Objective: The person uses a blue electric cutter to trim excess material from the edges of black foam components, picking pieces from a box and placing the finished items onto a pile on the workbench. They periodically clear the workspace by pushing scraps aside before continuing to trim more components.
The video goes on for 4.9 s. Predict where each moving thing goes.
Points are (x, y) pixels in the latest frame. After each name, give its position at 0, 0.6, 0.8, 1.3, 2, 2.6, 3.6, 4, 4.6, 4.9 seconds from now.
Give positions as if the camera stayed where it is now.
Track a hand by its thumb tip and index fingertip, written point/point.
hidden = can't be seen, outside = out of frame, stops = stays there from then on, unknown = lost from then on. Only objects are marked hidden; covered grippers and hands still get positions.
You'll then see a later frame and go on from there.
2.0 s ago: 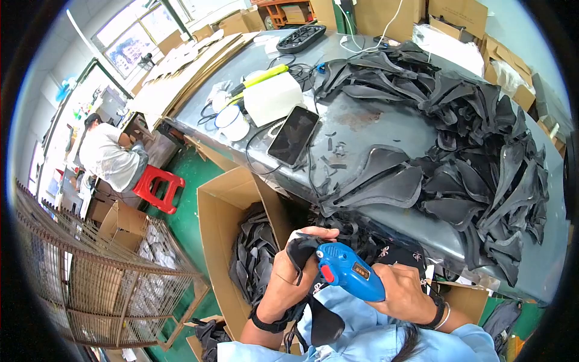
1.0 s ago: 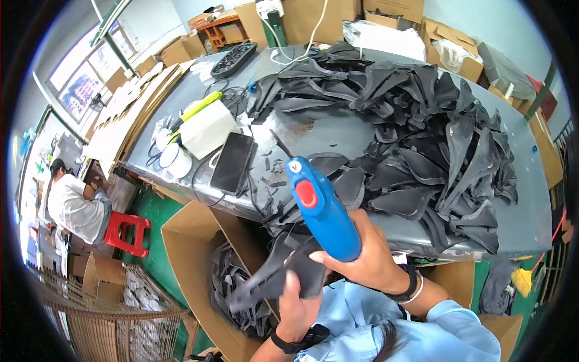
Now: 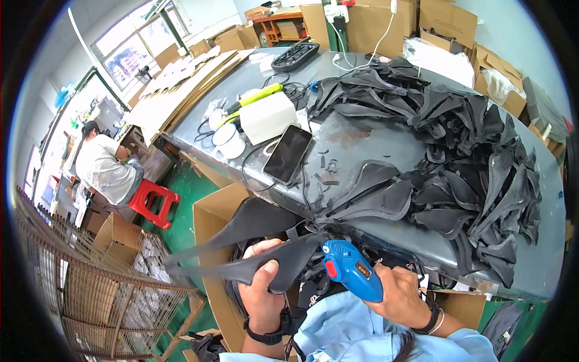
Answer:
blue electric cutter: (352, 270) (351, 268) (369, 262) (361, 263) (414, 207) (350, 275) (379, 210) (379, 214) (340, 278) (342, 276)
black foam saddle-shaped piece: (258, 246) (265, 242) (234, 253) hidden hidden hidden hidden hidden hidden hidden
black foam saddle-shaped piece: (375, 192) (375, 192) (375, 192) (375, 192) (356, 246) (300, 233) (345, 267) (327, 273) (249, 281) (248, 280)
left hand: (272, 264)/(272, 241) (270, 251)/(270, 243) (230, 255)/(233, 251) (337, 201)/(330, 193) (356, 271)/(359, 258) (280, 302)/(297, 239) (317, 269)/(322, 251) (322, 284)/(345, 248) (246, 286)/(250, 240) (250, 275)/(264, 237)
right hand: (363, 296)/(373, 271) (362, 295)/(370, 268) (368, 289)/(383, 266) (362, 289)/(376, 265) (396, 240)/(420, 218) (344, 309)/(368, 278) (363, 260)/(382, 226) (362, 269)/(381, 226) (338, 311)/(361, 277) (344, 308)/(365, 278)

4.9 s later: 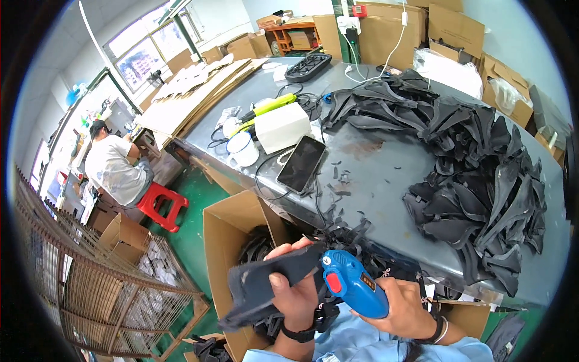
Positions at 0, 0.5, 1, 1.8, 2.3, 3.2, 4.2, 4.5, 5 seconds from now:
blue electric cutter: (354, 283) (359, 281) (359, 283) (356, 284) (351, 292) (350, 295) (359, 281) (365, 282) (354, 293)
black foam saddle-shaped piece: (264, 284) (254, 275) (258, 276) (255, 248) (281, 263) (286, 271) (273, 293) (246, 283) (248, 276)
left hand: (267, 279)/(281, 243) (279, 261)/(289, 240) (285, 263)/(276, 240) (316, 265)/(319, 248) (340, 259)/(336, 245) (286, 265)/(308, 224) (306, 266)/(303, 244) (301, 269)/(308, 252) (316, 273)/(324, 258)
right hand: (354, 315)/(375, 285) (371, 306)/(380, 281) (371, 306)/(381, 283) (372, 308)/(379, 283) (363, 321)/(370, 293) (361, 322)/(365, 286) (371, 307)/(378, 280) (379, 304)/(386, 280) (374, 313)/(376, 290)

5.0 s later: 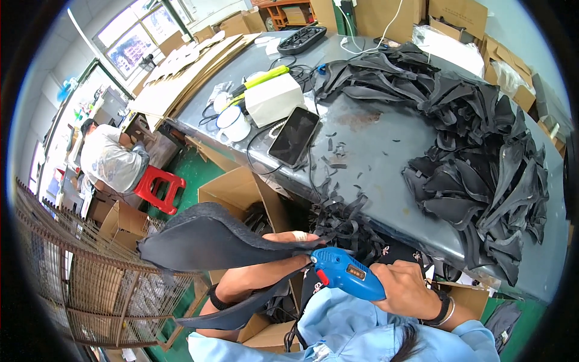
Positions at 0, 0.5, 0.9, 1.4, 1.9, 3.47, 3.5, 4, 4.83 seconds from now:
blue electric cutter: (349, 273) (349, 261) (346, 264) (342, 265) (341, 268) (352, 254) (352, 254) (360, 256) (381, 239)
black foam saddle-shaped piece: (235, 258) (259, 234) (267, 247) (278, 257) (278, 260) (269, 242) (270, 242) (259, 236) (255, 241)
left hand: (308, 253)/(316, 236) (296, 249)/(293, 206) (259, 233)/(241, 211) (277, 248)/(260, 228) (300, 248)/(296, 230) (265, 266)/(270, 238) (267, 268)/(270, 239) (257, 250)/(264, 229) (254, 242)/(255, 241)
right hand: (371, 296)/(372, 272) (364, 289)/(370, 264) (359, 291)/(366, 264) (351, 295)/(360, 265) (360, 291)/(366, 267) (360, 280)/(373, 254) (360, 280)/(373, 254) (372, 282)/(383, 257) (375, 270)/(395, 245)

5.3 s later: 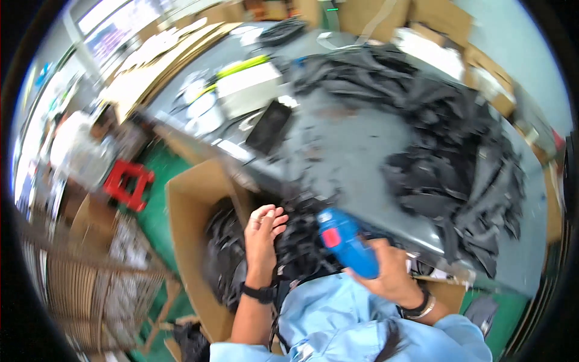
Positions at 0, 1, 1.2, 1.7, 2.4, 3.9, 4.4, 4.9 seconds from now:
blue electric cutter: (347, 243) (381, 257) (392, 239) (338, 256) (332, 260) (340, 247) (329, 257) (334, 255)
black foam saddle-shaped piece: (425, 201) (435, 200) (376, 162) (306, 213) (310, 213) (244, 264) (232, 269) (228, 248)
left hand: (271, 214)/(273, 208) (416, 212)/(408, 207) (329, 183)/(323, 161) (268, 222)/(269, 206) (290, 237)/(285, 212) (237, 256)/(250, 213) (237, 256)/(250, 216) (250, 240)/(242, 210)
right hand: (349, 274)/(366, 245) (378, 282)/(399, 255) (383, 269)/(403, 243) (349, 281)/(360, 260) (343, 286)/(354, 263) (333, 289)/(359, 250) (329, 292)/(353, 260) (340, 285)/(354, 258)

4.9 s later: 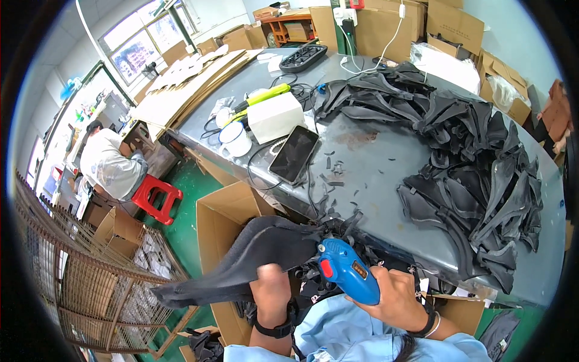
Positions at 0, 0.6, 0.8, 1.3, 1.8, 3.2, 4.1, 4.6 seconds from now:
blue electric cutter: (349, 271) (345, 276) (346, 275) (342, 285) (345, 288) (351, 278) (350, 282) (340, 289)
black foam saddle-shaped piece: (253, 258) (248, 272) (242, 261) (254, 245) (281, 257) (276, 289) (227, 270) (239, 270)
left hand: (272, 253)/(266, 228) (285, 252)/(278, 231) (295, 250)/(292, 232) (312, 260)/(316, 242) (336, 250)/(332, 239) (293, 255)/(283, 237) (301, 264)/(306, 252) (315, 268)/(324, 252)
right hand: (354, 299)/(367, 273) (345, 309)/(365, 279) (350, 304)/(367, 278) (352, 312)/(362, 284) (344, 325)/(359, 290) (354, 308)/(371, 280) (368, 303)/(371, 282) (359, 311)/(363, 288)

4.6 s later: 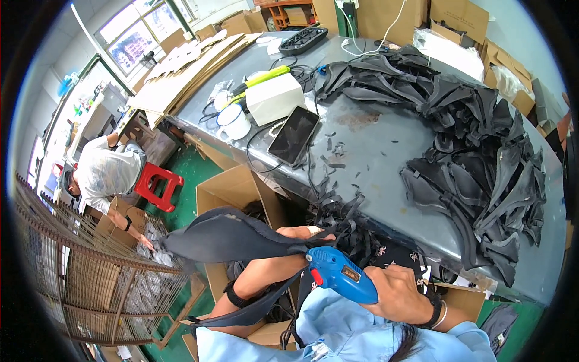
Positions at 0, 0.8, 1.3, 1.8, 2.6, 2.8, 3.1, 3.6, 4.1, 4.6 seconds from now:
blue electric cutter: (342, 274) (349, 264) (345, 265) (347, 265) (377, 218) (393, 201) (369, 240) (362, 253) (360, 258) (377, 248)
black foam saddle-shaped piece: (240, 253) (278, 252) (289, 262) (283, 262) (321, 281) (342, 255) (276, 229) (265, 237) (262, 224) (273, 225)
left hand: (318, 252)/(327, 235) (273, 239)/(248, 217) (290, 250)/(270, 227) (300, 245)/(292, 221) (346, 268)/(354, 251) (354, 267)/(358, 240) (283, 245)/(285, 224) (281, 251)/(282, 229) (280, 241)/(286, 219) (275, 235)/(277, 230)
right hand: (362, 298)/(366, 273) (360, 290)/(368, 266) (349, 295)/(363, 268) (360, 290)/(370, 265) (370, 265)/(384, 231) (374, 247)/(394, 217) (361, 273)/(387, 245) (358, 285)/(381, 258) (371, 282)/(382, 258) (370, 279)/(390, 251)

